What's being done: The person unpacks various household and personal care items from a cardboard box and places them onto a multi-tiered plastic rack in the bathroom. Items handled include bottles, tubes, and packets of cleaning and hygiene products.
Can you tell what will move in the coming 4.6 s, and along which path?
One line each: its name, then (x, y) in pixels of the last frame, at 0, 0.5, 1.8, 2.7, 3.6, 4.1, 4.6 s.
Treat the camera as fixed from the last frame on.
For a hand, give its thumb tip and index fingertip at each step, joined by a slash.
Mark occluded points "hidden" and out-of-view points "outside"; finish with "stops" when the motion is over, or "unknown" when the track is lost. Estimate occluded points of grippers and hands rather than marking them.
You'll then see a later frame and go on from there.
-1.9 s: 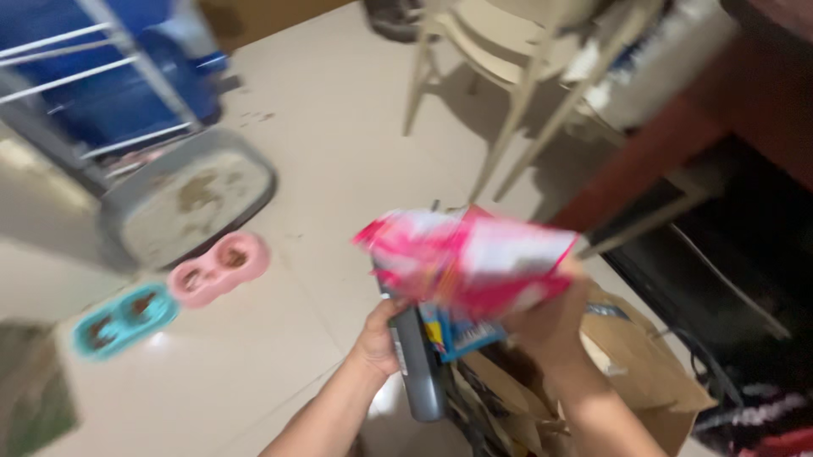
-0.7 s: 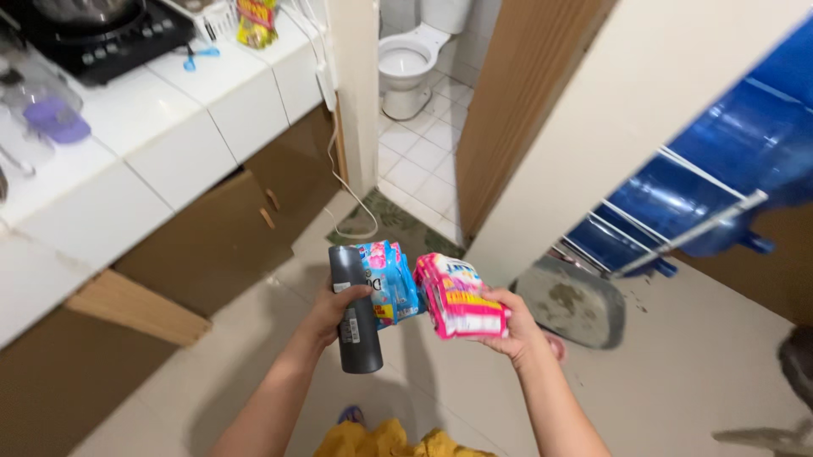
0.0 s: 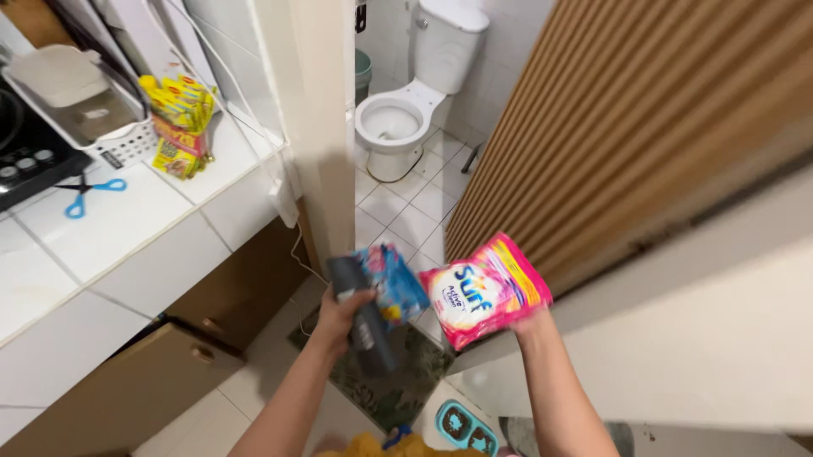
pink Surf detergent packets: (485, 291) (460, 123) (528, 79) (505, 92) (537, 181) (542, 168) (542, 168)
blue Downy sachets: (393, 282) (428, 153) (492, 83) (508, 122) (501, 158) (499, 198) hidden
dark grey Dove bottle: (362, 315) (413, 160) (481, 45) (518, 75) (506, 123) (515, 137) (514, 122)
slatted wooden door: (610, 140) (594, 79) (535, 167) (457, 239) stops
left hand: (372, 289)/(364, 275) (424, 148)/(416, 140) (490, 49)/(493, 52) (519, 85)/(528, 96) (511, 132)/(517, 137) (518, 146)/(522, 151) (523, 131)/(523, 144)
right hand: (510, 258)/(489, 255) (481, 121)/(480, 124) (517, 89)/(542, 115) (494, 110)/(495, 134) (540, 196)/(545, 206) (506, 174)/(516, 188) (509, 146)/(519, 167)

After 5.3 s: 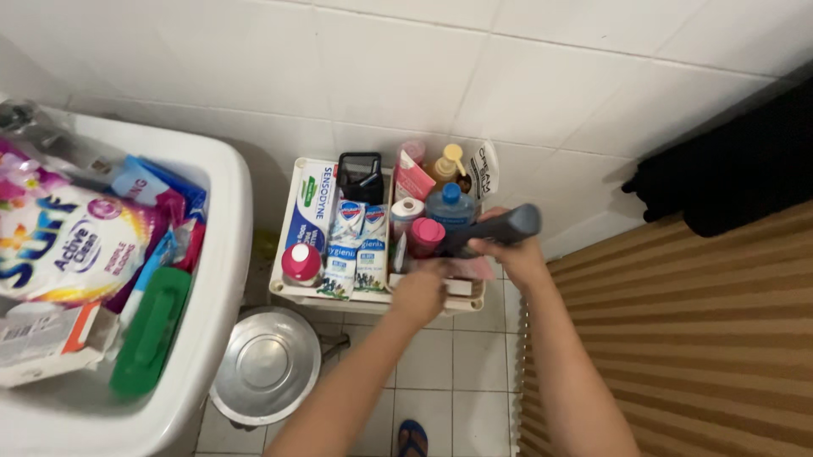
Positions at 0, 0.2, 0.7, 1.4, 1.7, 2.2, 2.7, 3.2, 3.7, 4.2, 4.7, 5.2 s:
dark grey Dove bottle: (493, 232) (495, 237) (523, 249) (469, 247) (476, 254) (476, 254) (476, 254) (476, 254) hidden hidden hidden hidden
pale pink tube: (460, 268) (460, 265) (446, 264) (426, 261) (425, 268) (426, 269) (426, 269) (426, 269) hidden hidden hidden hidden
slatted wooden door: (686, 336) (686, 336) (686, 336) (686, 336) (686, 336) outside outside (767, 371) (581, 93) (581, 93) (581, 93) hidden
left hand: (443, 289)/(450, 270) (463, 275)/(470, 265) (447, 266)/(439, 265) (415, 259)/(417, 246) (425, 281)/(425, 252) outside outside outside outside outside outside outside
right hand: (474, 247)/(485, 223) (478, 256)/(492, 229) (508, 262)/(525, 234) (454, 274)/(480, 249) (496, 262)/(532, 234) outside outside outside outside outside outside outside

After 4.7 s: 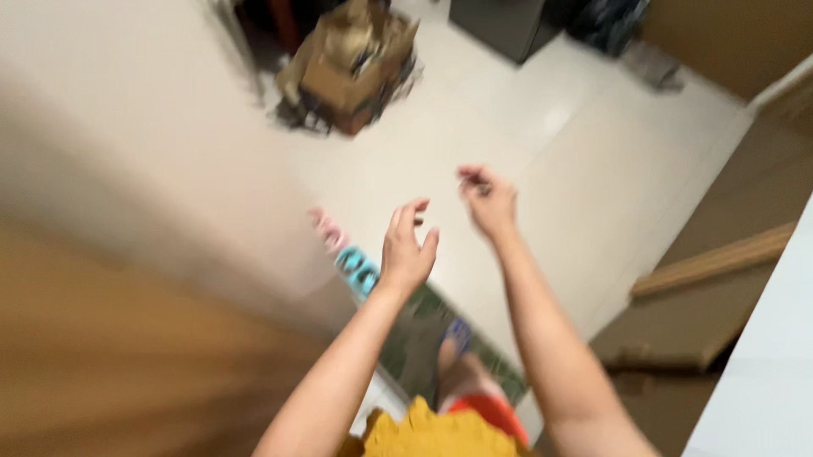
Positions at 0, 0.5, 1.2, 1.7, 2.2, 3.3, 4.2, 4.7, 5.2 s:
brown paper bag: (352, 41) (352, 41) (352, 41) (352, 41) (356, 40) (357, 37) (361, 34) (361, 5) (361, 5)
left hand: (434, 229)/(425, 200) (429, 48)/(421, 30) outside (368, 2)/(365, 0) (363, 50)/(362, 52) (370, 41)/(366, 41) (364, 40)/(360, 42) (354, 7)/(347, 9) outside
right hand: (466, 184)/(462, 169) (455, 36)/(452, 13) outside outside (365, 17)/(356, 17) (363, 18)/outside (373, 14)/(370, 13) (360, 3)/outside outside

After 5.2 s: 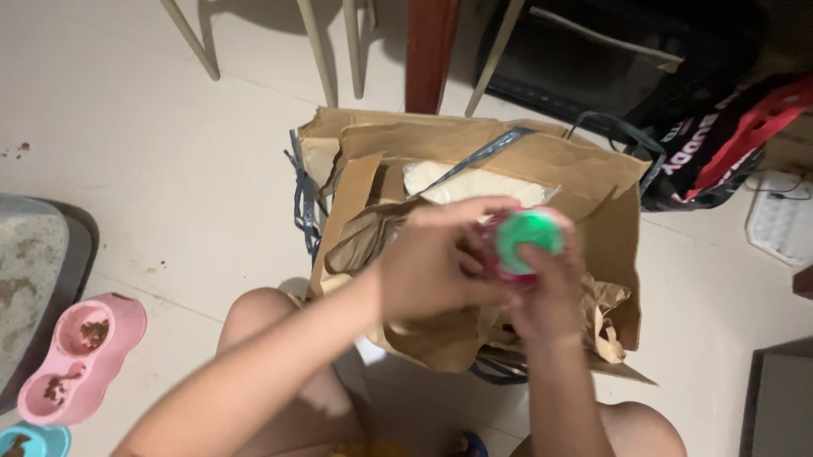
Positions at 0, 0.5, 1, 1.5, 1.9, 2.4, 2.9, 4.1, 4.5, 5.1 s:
brown paper bag: (406, 298) (433, 282) (443, 312) (453, 298) (415, 296) (395, 299) (418, 302) (446, 284) (452, 163) (572, 134)
pink tub with green-capped jar: (521, 244) (539, 282) (532, 319) (529, 289) (604, 309) (611, 332) (637, 256) hidden hidden hidden
green Champion tub: hidden (423, 256) (423, 256) (423, 256) (430, 251) (430, 260) (430, 273) hidden (650, 271) (720, 332)
left hand: (487, 274)/(493, 223) (485, 421)/(485, 408) (443, 387)/(449, 382) (455, 302)/(459, 300) (464, 319)/(468, 307) (475, 318)/(481, 292) (450, 285)/(464, 238) (381, 294)/(380, 257) (363, 227)/(375, 210) (699, 204)/(714, 178)
right hand: (524, 246)/(543, 206) (554, 287)/(548, 219) (512, 345)/(539, 265) (514, 315)/(542, 233) (575, 330)/(619, 263) (593, 344)/(627, 290) (624, 276)/(673, 214) (676, 276)/(633, 228) (719, 285)/(683, 240) outside/(769, 306)

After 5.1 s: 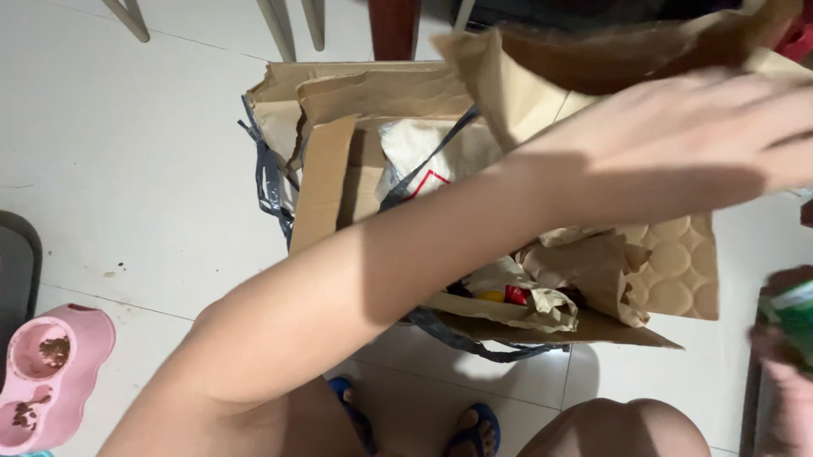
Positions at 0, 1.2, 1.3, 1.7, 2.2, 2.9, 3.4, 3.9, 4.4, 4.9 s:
brown paper bag: (597, 70) (502, 101) (502, 101) (502, 101) hidden hidden hidden hidden hidden hidden
pink tub with green-capped jar: hidden (584, 180) (542, 176) hidden hidden hidden hidden hidden hidden hidden
green Champion tub: (793, 317) (462, 166) (411, 169) hidden hidden hidden hidden hidden hidden hidden
left hand: (804, 160)/outside (437, 196)/(422, 132) (390, 199)/(363, 136) unknown
right hand: outside (636, 209)/(560, 150) (611, 192)/(525, 138) unknown

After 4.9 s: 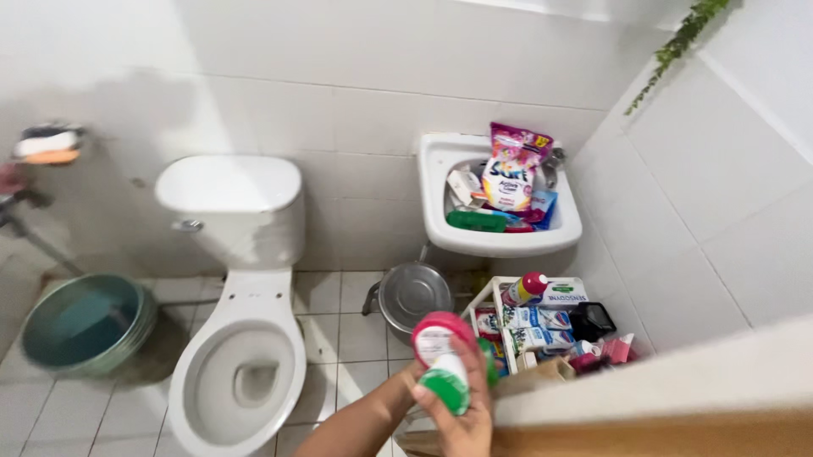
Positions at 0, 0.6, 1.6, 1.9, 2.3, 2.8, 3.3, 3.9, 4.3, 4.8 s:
slatted wooden door: (661, 413) outside outside outside outside outside outside outside outside outside
pink tub with green-capped jar: (445, 359) (506, 294) (460, 419) (468, 423) hidden hidden hidden hidden hidden hidden
green Champion tub: (486, 364) (452, 371) (485, 374) (490, 396) hidden hidden hidden hidden (504, 401) (504, 401)
left hand: (458, 347)/(474, 362) (492, 359)/(491, 386) (475, 366)/(482, 364) (502, 379)/(505, 374) (496, 385)/(497, 387) (498, 386)/(506, 384) (468, 371)/(479, 366) outside outside outside
right hand: (423, 391)/(452, 342) (478, 297)/(506, 301) (453, 414)/(467, 425) (463, 417)/(477, 431) (512, 399)/(525, 410) (528, 410)/(541, 421) (524, 400)/(537, 409) outside outside outside

